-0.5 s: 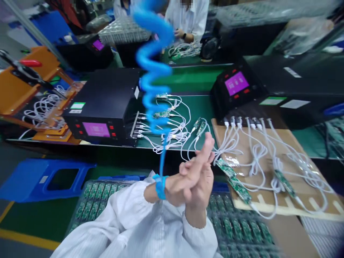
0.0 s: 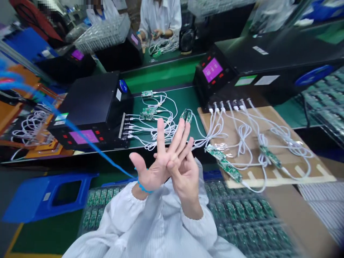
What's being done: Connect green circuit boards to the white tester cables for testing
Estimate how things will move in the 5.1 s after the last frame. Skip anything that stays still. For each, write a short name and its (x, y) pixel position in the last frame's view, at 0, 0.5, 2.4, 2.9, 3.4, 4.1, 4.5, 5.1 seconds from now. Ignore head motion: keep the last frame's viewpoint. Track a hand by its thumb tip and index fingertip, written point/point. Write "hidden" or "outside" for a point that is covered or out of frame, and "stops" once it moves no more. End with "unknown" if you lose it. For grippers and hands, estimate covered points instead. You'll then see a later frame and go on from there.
left hand: (130, 150)/(162, 117) (115, 156)/(159, 118) (169, 169)/(169, 145) unknown
right hand: (169, 162)/(177, 136) (171, 179)/(174, 145) (162, 170)/(142, 152) unknown

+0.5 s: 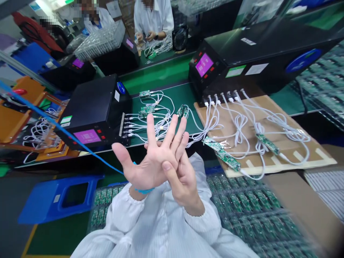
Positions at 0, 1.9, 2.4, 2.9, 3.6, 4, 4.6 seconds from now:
left hand: (111, 142)/(152, 111) (165, 158)/(165, 137) unknown
right hand: (163, 163)/(165, 134) (159, 160)/(139, 145) unknown

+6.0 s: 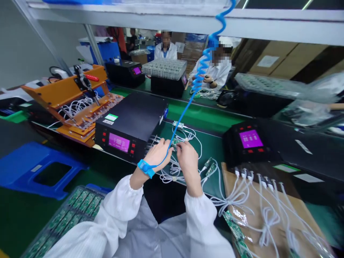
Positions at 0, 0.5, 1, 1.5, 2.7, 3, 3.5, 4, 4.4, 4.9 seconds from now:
green circuit board: (175, 143) (173, 142) (177, 141) (196, 131) (186, 135) (194, 140) (197, 136) (206, 127) (197, 129) (187, 120)
white tester cable: (172, 154) (172, 151) (173, 152) (184, 146) (178, 148) (184, 142) (185, 142) (192, 139) (189, 137) (177, 138)
left hand: (172, 147)/(172, 145) (168, 143)/(168, 145) (175, 141)/(171, 148) (184, 144)/(181, 153) (176, 143)/(175, 142) (183, 138)/(184, 145) (183, 139)/(184, 147) (195, 138)/(195, 146) (190, 136)/(190, 142) (177, 140)/(176, 136)
right hand: (179, 146)/(176, 145) (173, 143)/(172, 143) (178, 144)/(176, 143) (195, 127)/(197, 129) (181, 139)/(179, 137) (188, 140)/(187, 137) (194, 135)/(193, 138) (196, 122)/(199, 129) (193, 122)/(195, 125) (183, 123)/(183, 115)

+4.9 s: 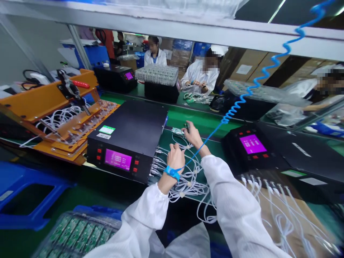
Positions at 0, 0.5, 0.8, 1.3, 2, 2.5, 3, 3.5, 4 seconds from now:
green circuit board: (187, 127) (189, 134) (199, 138) (201, 139) (205, 124) (202, 128) (199, 130) (195, 132) (209, 124)
green circuit board: (177, 131) (177, 131) (177, 131) (177, 131) (177, 131) (177, 131) (175, 129) (190, 132) (206, 125)
white tester cable: (184, 149) (184, 148) (191, 147) (196, 148) (197, 138) (192, 156) stops
left hand: (182, 151)/(179, 145) (184, 143)/(180, 138) (189, 137)/(191, 142) (194, 139)/(192, 149) (199, 136)/(199, 144) (184, 147)/(175, 137) (182, 151)/(179, 145) (184, 130)/(187, 134) (194, 136)/(193, 145)
right hand: (184, 130)/(184, 122) (186, 137)/(184, 133) (193, 140)/(194, 137) (200, 143)/(196, 135) (200, 122)/(207, 126) (200, 121)/(202, 124) (176, 131)/(176, 130) (199, 137)/(192, 128) (206, 128)/(206, 124)

